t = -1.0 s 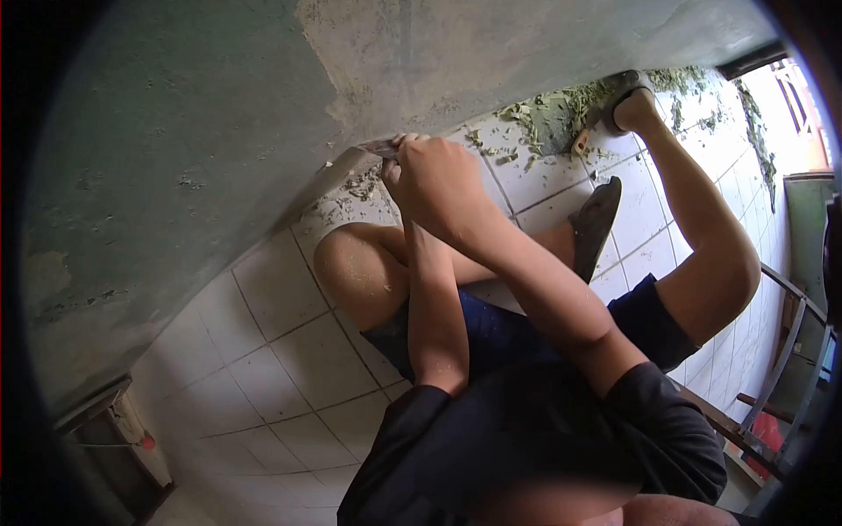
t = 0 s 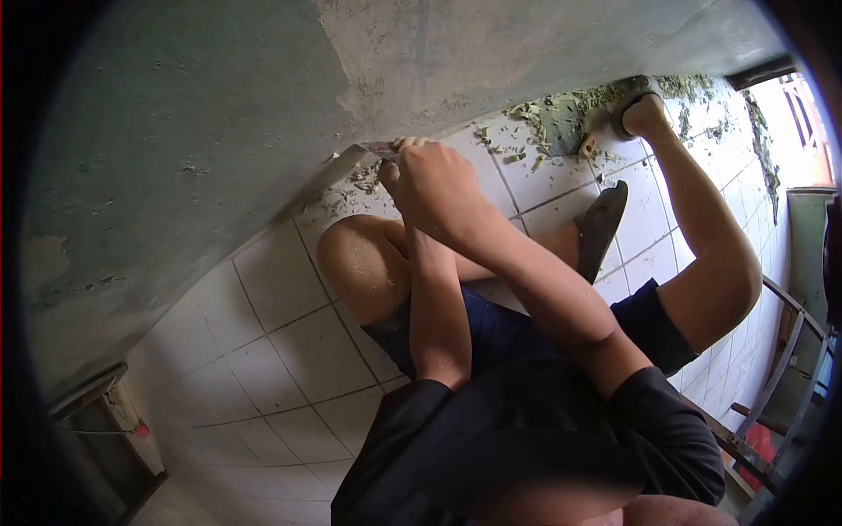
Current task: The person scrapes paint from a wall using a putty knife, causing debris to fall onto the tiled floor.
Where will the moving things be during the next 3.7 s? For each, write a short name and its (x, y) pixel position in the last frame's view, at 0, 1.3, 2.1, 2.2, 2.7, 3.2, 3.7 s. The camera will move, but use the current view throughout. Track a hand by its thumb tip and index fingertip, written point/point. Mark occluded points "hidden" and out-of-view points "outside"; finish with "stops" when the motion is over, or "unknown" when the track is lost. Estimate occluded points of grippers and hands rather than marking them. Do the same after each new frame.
metal putty knife: (383, 150) (382, 146) (370, 159) (374, 153) (362, 160) (366, 153) (369, 149)
right hand: (406, 166)/(420, 165) (409, 172)/(415, 172) (387, 174)/(404, 177) (388, 174)/(406, 178) (379, 181)/(385, 168) (389, 177)/(399, 177) (398, 167)/(400, 170)

